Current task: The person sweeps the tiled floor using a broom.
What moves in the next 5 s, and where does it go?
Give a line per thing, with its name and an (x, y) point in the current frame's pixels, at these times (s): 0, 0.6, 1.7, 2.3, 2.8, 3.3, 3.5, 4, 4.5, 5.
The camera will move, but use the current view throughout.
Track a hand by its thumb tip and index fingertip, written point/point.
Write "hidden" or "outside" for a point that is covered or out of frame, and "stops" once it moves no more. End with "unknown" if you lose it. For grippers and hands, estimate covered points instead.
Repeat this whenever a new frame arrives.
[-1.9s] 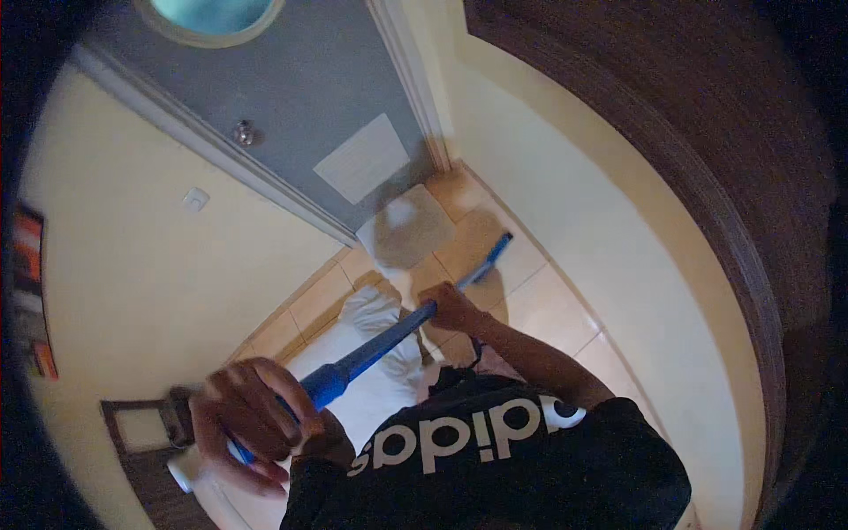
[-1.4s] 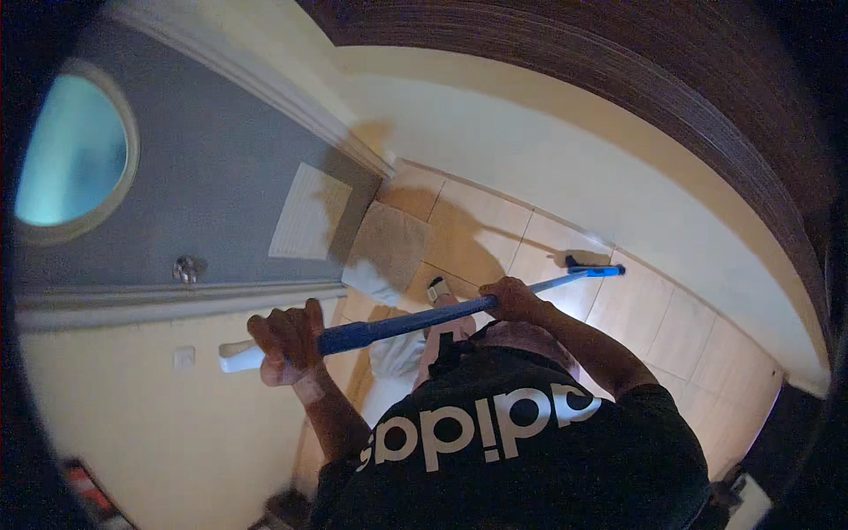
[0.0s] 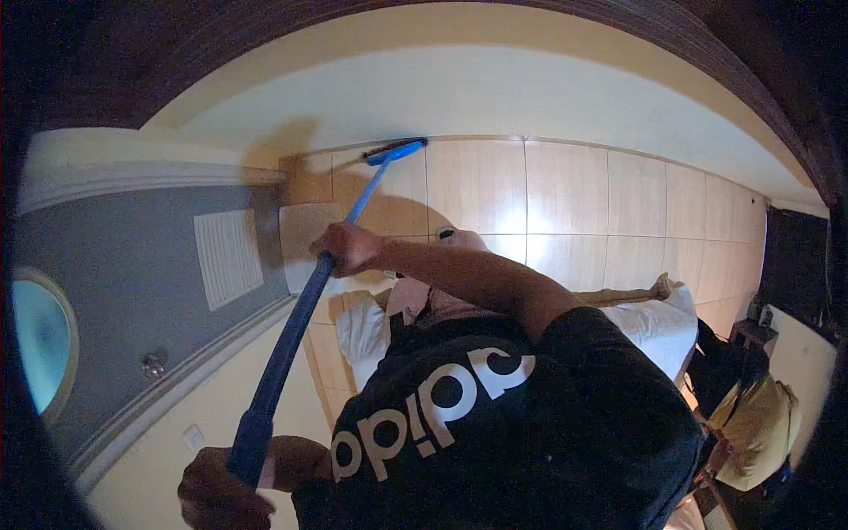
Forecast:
blue broom: (321, 272) (416, 302) (485, 346) (565, 300) (538, 327) (531, 309) (548, 325) (521, 324) (484, 331) (481, 335)
left hand: outside (208, 433)/(193, 407) outside (426, 456)/(410, 417) outside (258, 357)/(239, 374) (306, 529)/(328, 525) (338, 512)/(346, 503) outside outside
right hand: (339, 275)/(337, 264) (431, 278)/(438, 267) (471, 326)/(472, 318) (539, 291)/(538, 279) (504, 316)/(502, 311) (533, 314)/(533, 308) (527, 323)/(526, 317) (508, 308)/(508, 304) (466, 317)/(462, 309) (471, 326)/(468, 317)

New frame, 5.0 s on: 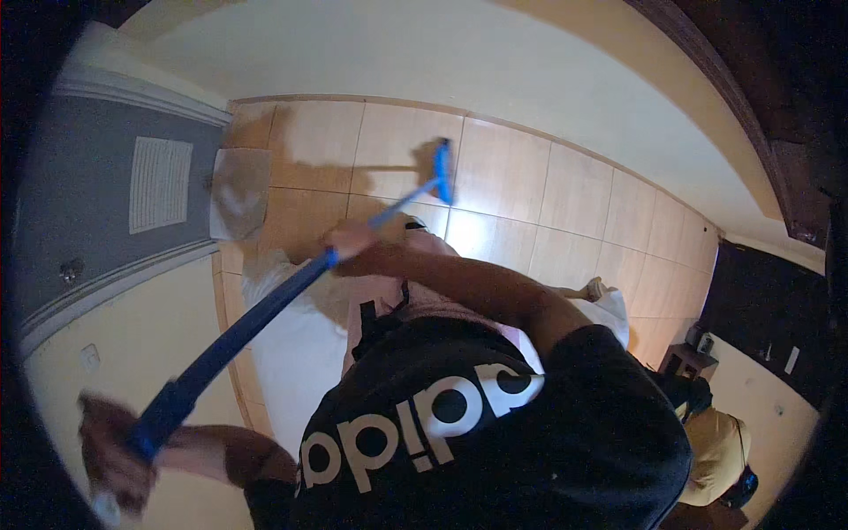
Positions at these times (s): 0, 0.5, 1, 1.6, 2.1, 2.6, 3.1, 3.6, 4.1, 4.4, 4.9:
blue broom: (321, 264) (338, 266) (263, 283) (398, 244) (226, 237) (420, 189) (557, 191) (370, 277) (485, 271) (498, 276) (504, 257)
left hand: (118, 483)/(116, 470) (159, 473)/(164, 459) unknown
right hand: (333, 267)/(331, 256) (355, 264)/(353, 255) (283, 277)/(281, 268) (421, 246)/(429, 242) (253, 230)/(251, 218) (392, 201)/(395, 192) (536, 198)/(539, 191) (337, 272)/(331, 259) (446, 266)/(448, 257) (447, 268)/(446, 260) (447, 255)/(448, 244)

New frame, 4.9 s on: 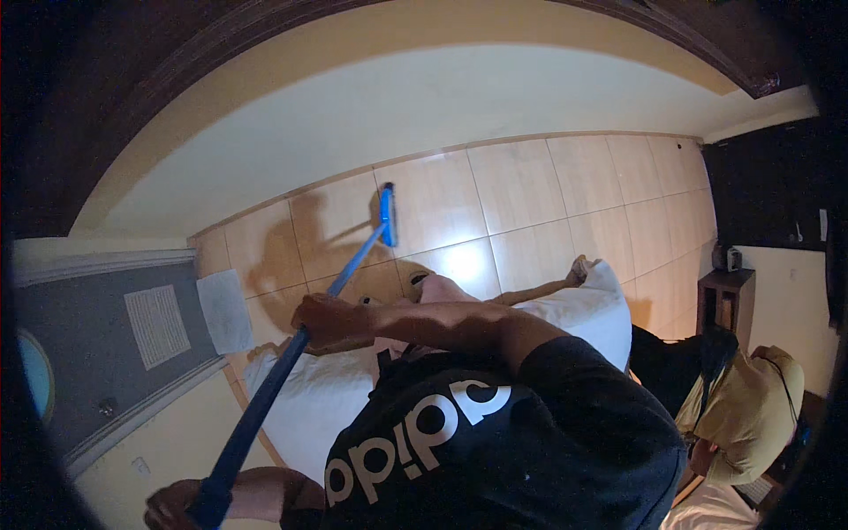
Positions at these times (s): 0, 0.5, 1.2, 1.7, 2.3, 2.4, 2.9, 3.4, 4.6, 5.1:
blue broom: (297, 344) (359, 332) (366, 319) (307, 354) (264, 381) (222, 394) (238, 362) (173, 382) (119, 334) (155, 320)
left hand: outside (193, 468)/(202, 467) (250, 440)/(242, 443) outside outside outside (155, 468)/(153, 465) (148, 511)/(156, 513) (87, 450)/(88, 446) (107, 401)/(105, 389)
right hand: (311, 339)/(310, 330) (371, 334)/(377, 329) (386, 315)/(387, 309) (316, 349)/(316, 338) (299, 369)/(302, 358) (253, 380)/(251, 373) (286, 346)/(285, 339) (202, 370)/(198, 360) (160, 335)/(153, 328) (192, 299)/(193, 295)

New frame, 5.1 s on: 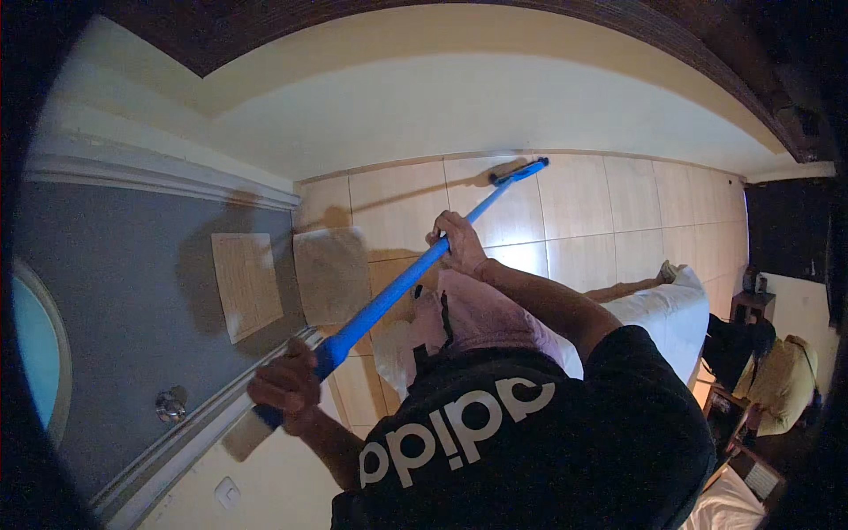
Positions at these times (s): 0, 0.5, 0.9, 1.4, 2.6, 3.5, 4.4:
blue broom: (431, 256) (366, 345) (548, 254) (527, 258) (561, 274) (585, 331) (611, 290)
left hand: (282, 416)/(280, 393) outside (484, 398)/(455, 393) (637, 527)/(642, 502) (606, 483)/(587, 475) (678, 529)/(660, 523) (705, 467)/(691, 465)
right hand: (433, 240)/(439, 235) (349, 340)/(350, 332) (523, 262)/(521, 253) (460, 269)/(458, 257) (510, 287)/(512, 278) (516, 338)/(513, 326) (543, 289)/(543, 279)

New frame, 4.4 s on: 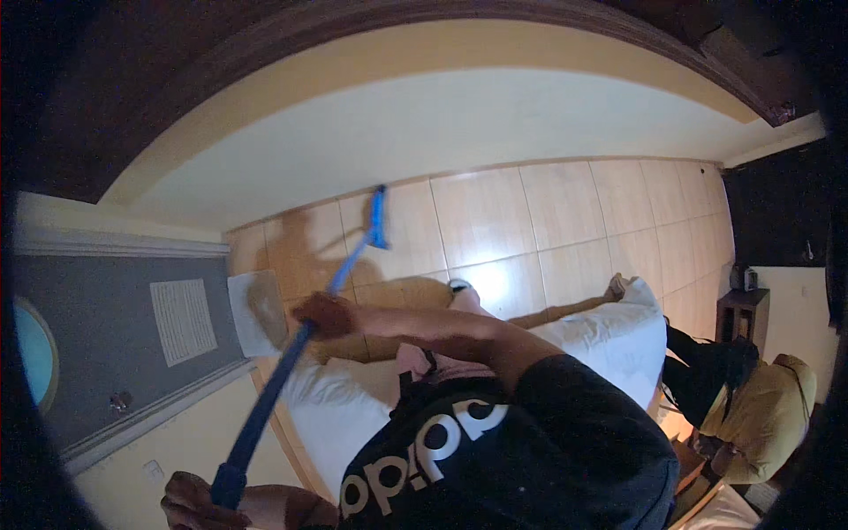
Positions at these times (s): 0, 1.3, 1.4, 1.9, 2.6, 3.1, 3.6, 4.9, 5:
blue broom: (301, 338) (380, 321) (376, 326) (447, 292) (426, 371) (489, 333) (493, 343) (512, 307) (512, 310)
left hand: outside/(231, 529) outside outside (254, 436)/(232, 421) outside outside (417, 529)/(396, 519) (396, 440)/(384, 444) (375, 464)/(365, 457)
right hand: (314, 330)/(312, 320) (369, 322)/(369, 315) (365, 332)/(364, 325) (446, 292)/(449, 286) (411, 354)/(407, 346) (482, 328)/(480, 320) (471, 338)/(471, 333) (500, 307)/(499, 302) (496, 313)/(496, 308)

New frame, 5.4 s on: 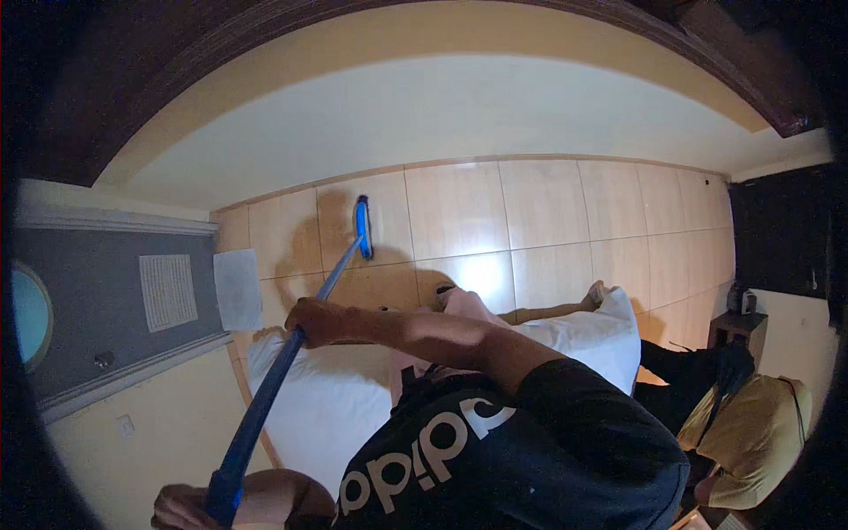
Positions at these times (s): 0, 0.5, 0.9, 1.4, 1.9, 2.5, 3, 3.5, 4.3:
blue broom: (293, 344) (368, 316) (295, 327) (428, 296) (368, 318) (324, 328) (198, 329) (155, 317) (241, 276)
left hand: outside (180, 450)/(200, 456) outside (239, 388)/(243, 390) (171, 481)/(172, 469) (190, 504)/(203, 502) (147, 463)/(152, 460) (103, 438)/(106, 444) (164, 359)/(165, 359)
right hand: (299, 349)/(300, 338) (388, 316)/(388, 309) (312, 327)/(312, 319) (435, 300)/(437, 293) (374, 325)/(376, 315) (353, 319)/(353, 311) (244, 321)/(240, 313) (196, 323)/(193, 317) (285, 273)/(286, 270)

